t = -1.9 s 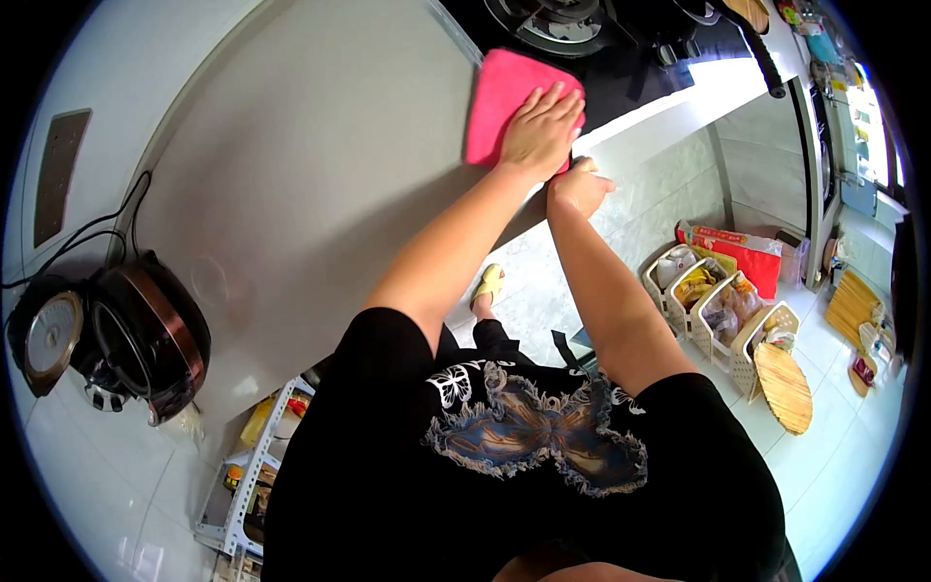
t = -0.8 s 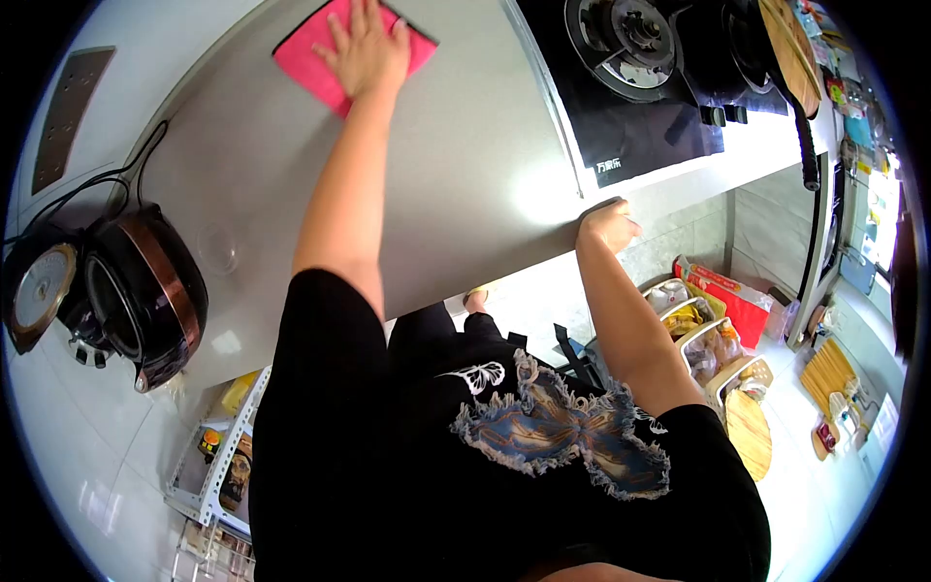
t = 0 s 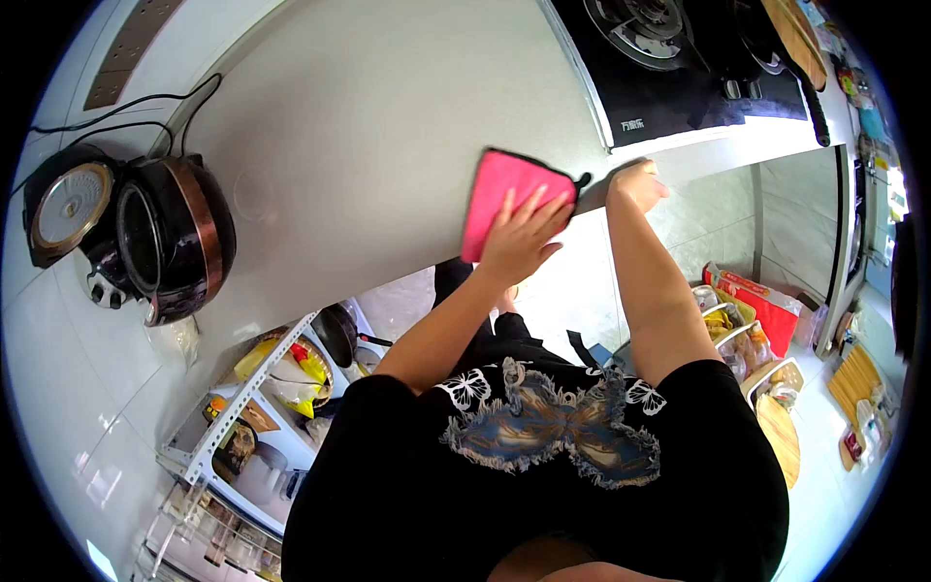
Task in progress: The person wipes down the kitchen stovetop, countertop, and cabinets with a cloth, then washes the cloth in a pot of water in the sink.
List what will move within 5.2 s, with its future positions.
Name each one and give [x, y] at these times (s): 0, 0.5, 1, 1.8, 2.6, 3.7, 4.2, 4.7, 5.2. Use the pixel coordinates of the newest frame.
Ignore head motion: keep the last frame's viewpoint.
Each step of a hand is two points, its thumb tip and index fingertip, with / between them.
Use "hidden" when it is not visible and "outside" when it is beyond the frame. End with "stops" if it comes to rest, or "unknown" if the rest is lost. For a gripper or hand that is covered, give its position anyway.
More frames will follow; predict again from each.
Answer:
pink cloth with black trim: [515, 202] [327, 174] [413, 2] [411, 236] [455, 15] [406, 244] [561, 179] [461, 38] [576, 15]
left hand: [558, 240]/[569, 205] [357, 149]/[317, 132] outside [449, 257]/[450, 220] [502, 2]/outside [417, 276]/[449, 258] [578, 229]/[603, 187] [489, 43]/[482, 18] [606, 33]/[609, 14]
right hand: [653, 169]/[652, 191] [651, 171]/[652, 195] [645, 172]/[646, 198] [651, 169]/[652, 190] [648, 177]/[648, 202] [661, 170]/[659, 190] [669, 173]/[667, 195] [670, 179]/[667, 200] [668, 181]/[665, 200]

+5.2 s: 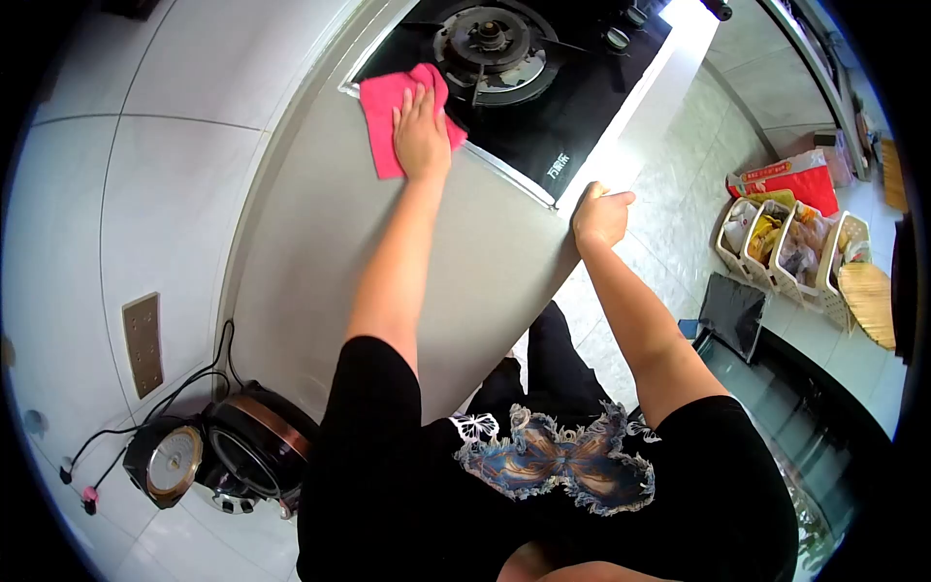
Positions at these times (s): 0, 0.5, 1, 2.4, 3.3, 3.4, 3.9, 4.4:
pink cloth with black trim: [407, 119] [568, 131] [579, 121] [422, 183] [586, 240] [598, 224] [647, 146] [659, 126]
left hand: [442, 109]/[431, 88] [607, 161]/[615, 127] [609, 144]/[619, 111] [468, 177]/[440, 143] [555, 260]/[556, 236] [564, 252]/[566, 228] [604, 206]/[615, 177] [603, 209]/[617, 177]
right hand: [604, 187]/[617, 203] [601, 189]/[613, 204] [604, 185]/[616, 201] [603, 181]/[620, 198] [560, 249]/[611, 239] [576, 234]/[624, 224] [628, 154]/[665, 147] [641, 131]/[676, 127]

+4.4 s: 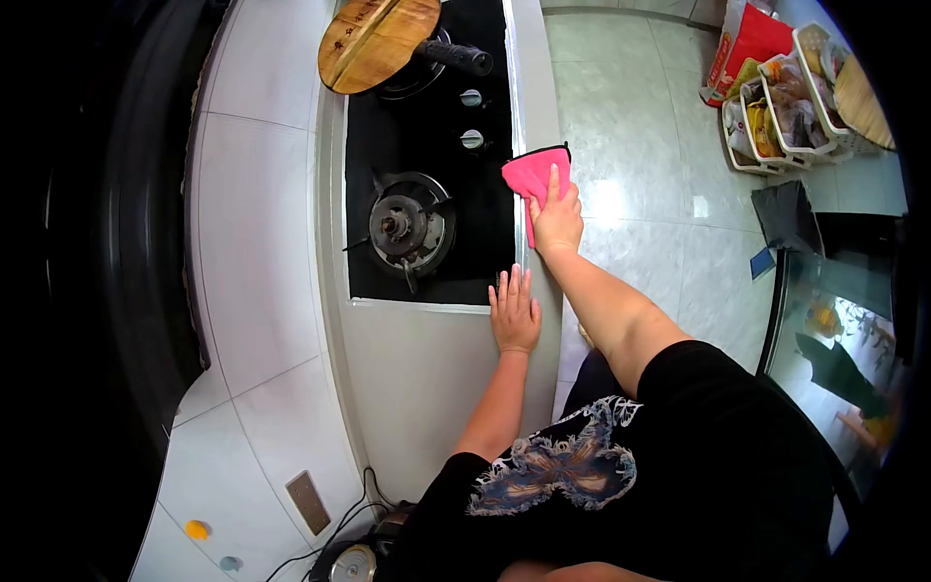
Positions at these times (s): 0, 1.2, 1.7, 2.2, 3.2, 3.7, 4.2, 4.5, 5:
pink cloth with black trim: [540, 180] [528, 41] [502, 9] [497, 57] [535, 44] outside outside outside outside
left hand: [534, 301]/[525, 270] [547, 147]/[537, 117] [544, 146]/[537, 119] [545, 145]/[538, 116] [550, 145]/[542, 116] [549, 152]/[542, 122] [568, 58]/[551, 37] [552, 22]/[543, 4] [554, 19]/[548, 2]
right hand: [530, 200]/[555, 166] [521, 55]/[534, 29] outside [487, 77]/[467, 63] [527, 60]/[523, 37] [521, 13]/outside outside outside outside

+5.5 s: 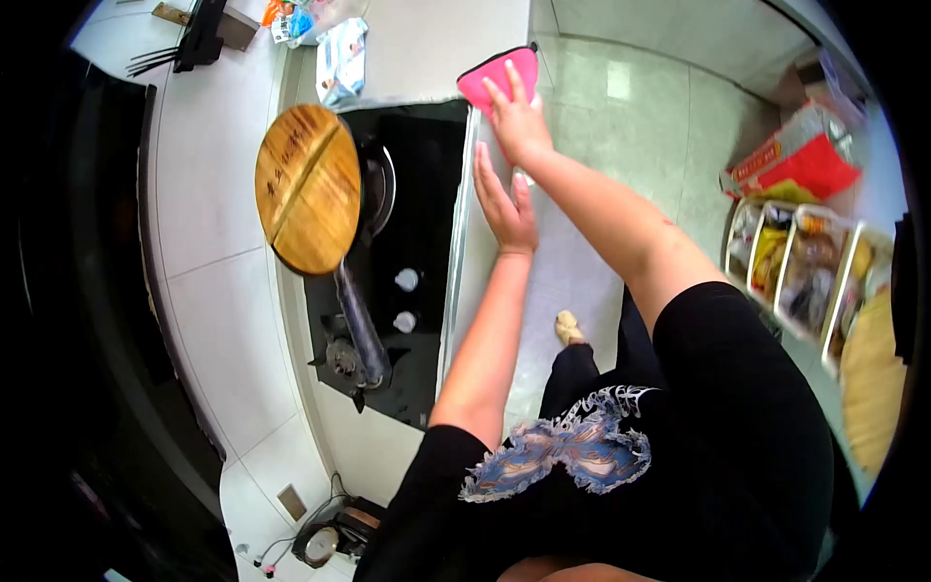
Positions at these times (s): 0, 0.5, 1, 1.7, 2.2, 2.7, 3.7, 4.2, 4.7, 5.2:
pink cloth with black trim: [500, 83] [474, 309] [475, 328] [472, 417] [518, 395] [504, 308] [499, 367] [511, 328] [530, 148] [525, 302]
left hand: [522, 175]/[482, 147] [472, 436]/[463, 419] [471, 440]/[461, 422] [470, 458]/[455, 436] [465, 449]/[454, 429] [470, 446]/[457, 429] [484, 441]/[470, 427] [521, 291]/[508, 258] [515, 289]/[505, 254] [523, 291]/[518, 260]
right hand: [492, 111]/[484, 82] [471, 336]/[462, 311] [464, 350]/[459, 330] [461, 431]/[470, 417] [519, 403]/[511, 390] [492, 314]/[504, 283] [486, 376]/[499, 352] [498, 334]/[508, 309] [524, 116]/[535, 104] [517, 297]/[529, 284]

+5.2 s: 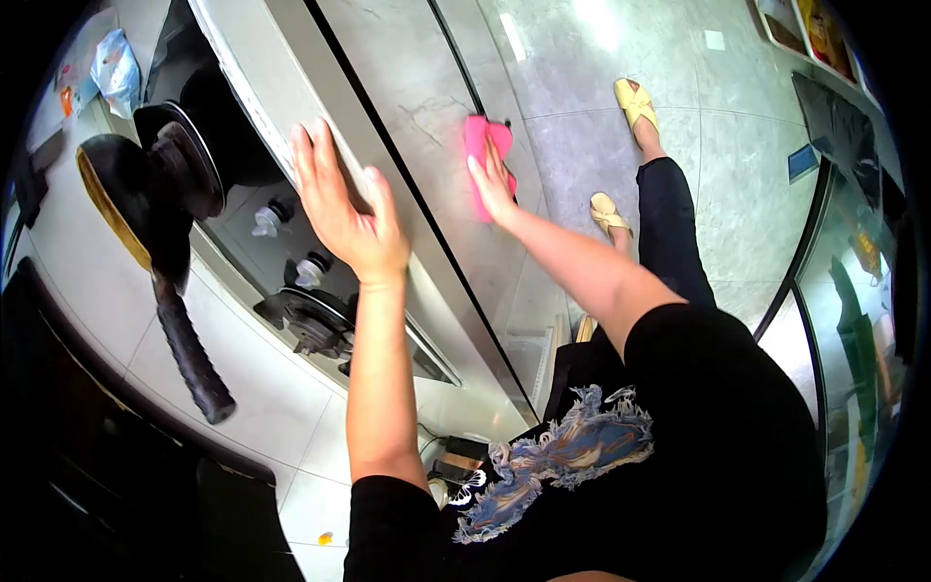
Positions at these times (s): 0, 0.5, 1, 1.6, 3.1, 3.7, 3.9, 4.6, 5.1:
pink cloth with black trim: [487, 160] [503, 260] [435, 131] [394, 150] outside [468, 271] [414, 193] [356, 76] [478, 291]
left hand: [374, 162]/[322, 120] [363, 173]/[319, 137] [364, 171]/[320, 130] [324, 205]/[280, 179] [492, 352]/[443, 362] [498, 358]/[445, 360] [495, 357]/[445, 360] [477, 352]/[442, 355] [478, 353]/[444, 357]
right hand: [467, 159]/[484, 133] [481, 260]/[496, 230] [415, 157]/[420, 112] [380, 187]/[372, 134] [286, 11]/outside [485, 290]/[471, 301] [437, 201]/[420, 217] [356, 100]/[325, 76] [499, 296]/[486, 316]

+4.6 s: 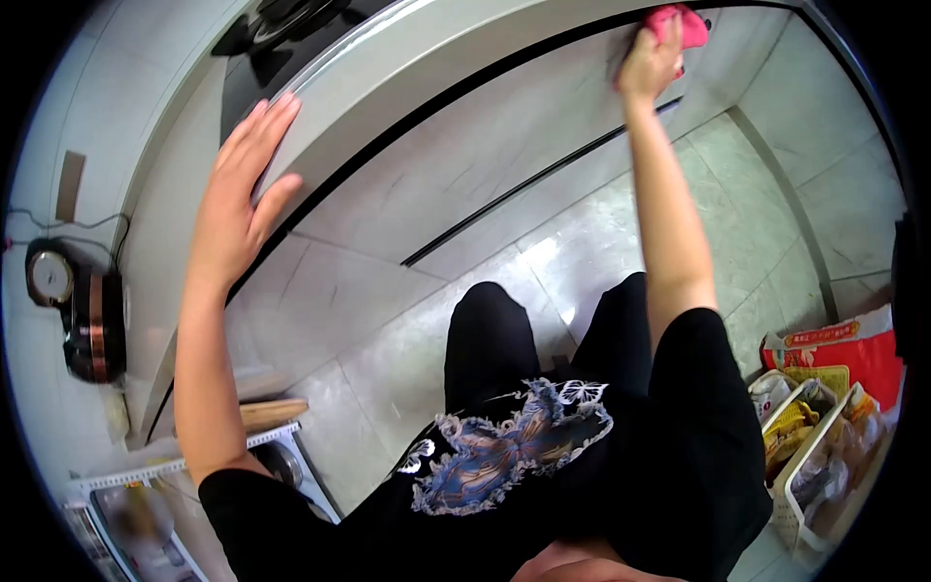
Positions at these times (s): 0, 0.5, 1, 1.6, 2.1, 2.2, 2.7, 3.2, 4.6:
pink cloth with black trim: [668, 33] [370, 194] [560, 95] [588, 61] [696, 61] [672, 80] [423, 198] [680, 68] [665, 86]
left hand: [305, 178]/[296, 110] [304, 179]/[294, 112] [313, 185]/[299, 108] [314, 182]/[299, 106] [331, 178]/[304, 101] [327, 178]/[303, 102] [328, 184]/[304, 106] [323, 178]/[300, 104] [302, 174]/[291, 104]
right hand: [646, 29]/[666, 12] [360, 236]/[330, 218] [538, 94]/[581, 86] [517, 101]/[553, 40] [693, 46]/[714, 51] [661, 70]/[677, 71] [394, 232]/[387, 198] [688, 50]/[717, 56] [684, 48]/[704, 51]

